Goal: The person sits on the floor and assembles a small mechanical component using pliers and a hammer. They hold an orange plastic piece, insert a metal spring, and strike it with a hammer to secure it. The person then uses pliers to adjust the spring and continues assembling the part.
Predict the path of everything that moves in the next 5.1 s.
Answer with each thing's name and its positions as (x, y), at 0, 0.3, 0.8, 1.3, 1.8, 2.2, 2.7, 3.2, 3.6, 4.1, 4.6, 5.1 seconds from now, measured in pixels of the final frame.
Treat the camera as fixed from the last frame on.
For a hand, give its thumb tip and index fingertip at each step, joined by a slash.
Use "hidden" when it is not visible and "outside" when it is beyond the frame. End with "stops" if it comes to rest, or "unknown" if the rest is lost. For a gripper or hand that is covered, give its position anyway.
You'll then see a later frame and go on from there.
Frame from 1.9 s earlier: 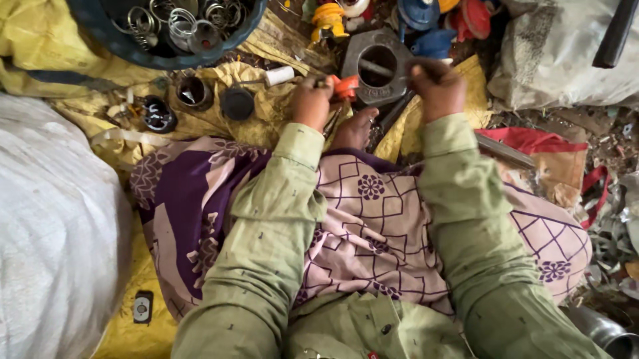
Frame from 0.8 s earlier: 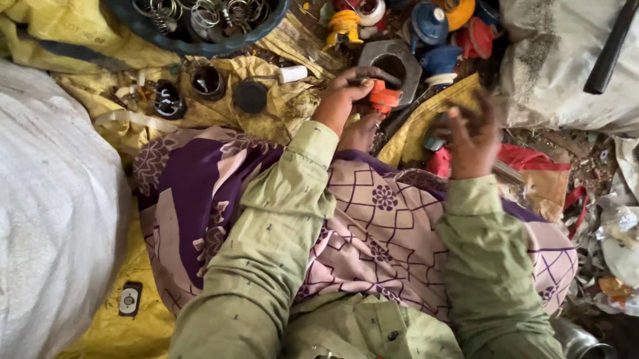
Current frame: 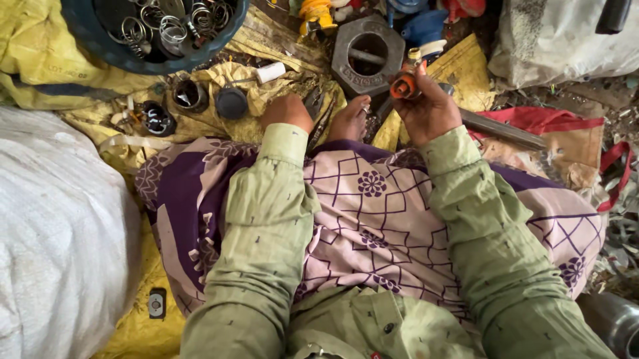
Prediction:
orange plastic regulator piece: (404, 86) (405, 88) (421, 84) (425, 81) (428, 74) (427, 71) (422, 78) (418, 78) (372, 51) (336, 72) (338, 74) (338, 78)
metal pliers: (316, 108) (316, 108) (293, 63) (350, 109) (383, 128) (384, 122) (379, 124) (380, 120) (341, 108) (320, 108) stops
hammer with wooden handle: (487, 124) (487, 124) (487, 124) (487, 124) (487, 124) (487, 124) (487, 124) (487, 124) (487, 124) (462, 125) (450, 124) (451, 121)
left hand: (299, 114)/(298, 112) (299, 116)/(299, 117) (304, 64)/(297, 64) (357, 121)/(369, 97) (381, 144)/(396, 127) (385, 112)/(395, 106) (391, 122)/(390, 113) (386, 124)/(385, 130) (367, 128)/(354, 132) (339, 137)/(315, 138) (339, 138)/(320, 139) (339, 137)/(321, 144)
right hand: (427, 70)/(409, 69) (424, 80)/(413, 72) (443, 77)/(422, 64) (456, 69)/(431, 62) (456, 70)/(428, 56) (455, 73)/(425, 53) (455, 68)/(423, 54) (454, 65)/(417, 61) (481, 60)/(429, 53) (472, 120)/(489, 109) (466, 128)/(475, 120) (470, 132)/(486, 120)

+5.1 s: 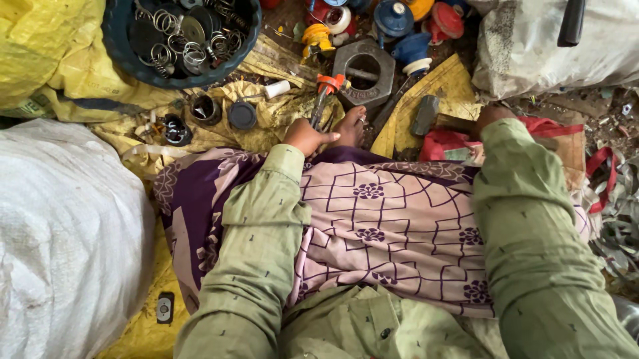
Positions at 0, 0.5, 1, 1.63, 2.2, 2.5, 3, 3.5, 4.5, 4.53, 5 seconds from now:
orange plastic regulator piece: (332, 83) (330, 81) (332, 81) (328, 81) (324, 79) (321, 88) (328, 76) (328, 97) (333, 95) stops
metal pliers: (318, 114) (316, 108) (319, 103) (326, 102) (326, 102) (321, 107) (330, 101) (332, 114) (336, 124) stops
hammer with wooden handle: (447, 121) (445, 102) (439, 28) (475, 22) (460, 14) (371, 83) (438, 53) (479, 23) (435, 89) stops
left hand: (336, 137)/(319, 145) (336, 133)/(318, 145) (334, 137)/(316, 145) (329, 138)/(308, 141) (328, 140)/(310, 145) (328, 137)/(306, 132) (329, 137)/(312, 142) (332, 131)/(302, 128) (310, 104)/(303, 103) (310, 105)/(303, 101) (309, 86)/(305, 87)
right hand: (468, 131)/(483, 118) (459, 115)/(482, 109) (418, 66)/(414, 75) (423, 72)/(422, 73) (413, 72)/(423, 71) (359, 107)/(381, 106) (389, 86)/(400, 89) (438, 64)/(446, 80) (414, 110)/(435, 101) (414, 110)/(435, 101) (413, 111)/(431, 104)

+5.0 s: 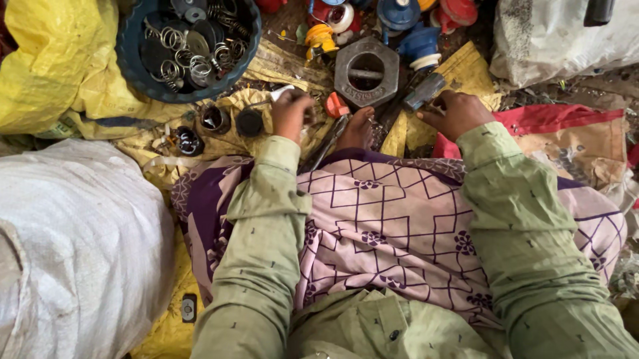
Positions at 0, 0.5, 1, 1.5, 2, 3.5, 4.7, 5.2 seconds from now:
orange plastic regulator piece: (336, 105) (330, 102) (385, 111) (400, 129) (392, 108) (355, 108) stops
hammer with wooden handle: (431, 99) (429, 96) (434, 121) stops
left hand: (312, 98)/(309, 99) (331, 104)/(322, 104) (342, 99)/(344, 107) (326, 107)/(318, 101) (335, 104)/(338, 99) (374, 122)/(350, 100) (376, 122)/(352, 98) (378, 126)/(352, 97)
right hand: (420, 116)/(441, 107) (414, 117)/(431, 105) (387, 111)/(384, 100) (396, 104)/(393, 100) (437, 79)/(385, 88) (376, 121)/(378, 109) (384, 118)/(385, 105) (399, 94)/(401, 102)

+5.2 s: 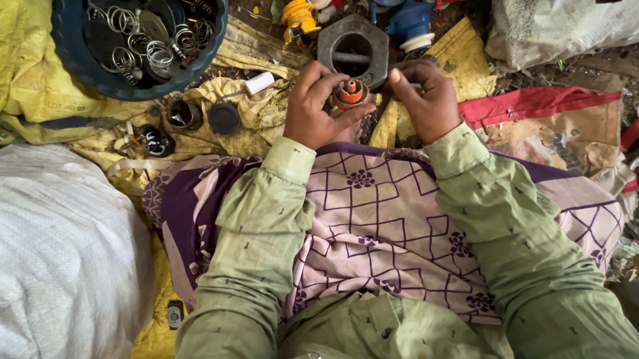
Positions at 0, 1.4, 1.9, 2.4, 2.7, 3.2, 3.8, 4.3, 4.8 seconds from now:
orange plastic regulator piece: (350, 95) (394, 73) (383, 87) (340, 102) (341, 103) (338, 103) (338, 101) (342, 106) (332, 100)
left hand: (373, 111)/(344, 79) outside (183, 90)/(185, 63) (350, 118)/(339, 82) (348, 121)/(338, 83) (344, 120)/(333, 80) (343, 116)/(332, 87) (351, 121)/(338, 92) (337, 107)/(330, 97)
right hand: (394, 75)/(395, 83) (420, 67)/(406, 66) (410, 77)/(397, 77) (382, 89)/(364, 94) (377, 98)/(363, 93) (365, 112)/(362, 93) (375, 101)/(375, 89) (369, 112)/(373, 102) (374, 109)/(376, 96)

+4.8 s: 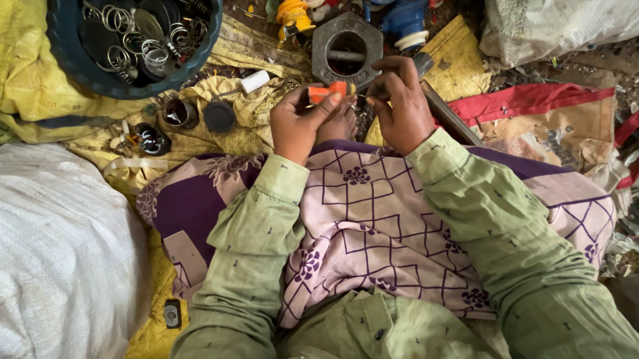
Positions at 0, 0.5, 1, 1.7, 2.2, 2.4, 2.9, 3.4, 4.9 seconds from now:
orange plastic regulator piece: (330, 93) (333, 95) (334, 95) (331, 90) (331, 101) (338, 106) (334, 94) (381, 71) (386, 92)
metal pliers: hidden hidden hidden hidden hidden hidden hidden (311, 125) (388, 213)
left hand: (336, 99)/(328, 89) (334, 98)/(332, 94) (328, 94)/(333, 93) (310, 86)/(327, 92) (313, 80)/(341, 97) (323, 84)/(344, 107) (331, 100)/(329, 79) (308, 126)/(283, 121) (388, 237)/(394, 179)
right hand: (373, 101)/(375, 88) (360, 109)/(369, 85) (367, 105)/(368, 98) (379, 95)/(377, 77) (360, 108)/(363, 77) (356, 110)/(357, 89) (360, 107)/(360, 78) (412, 64)/(393, 60) (420, 79)/(412, 76)

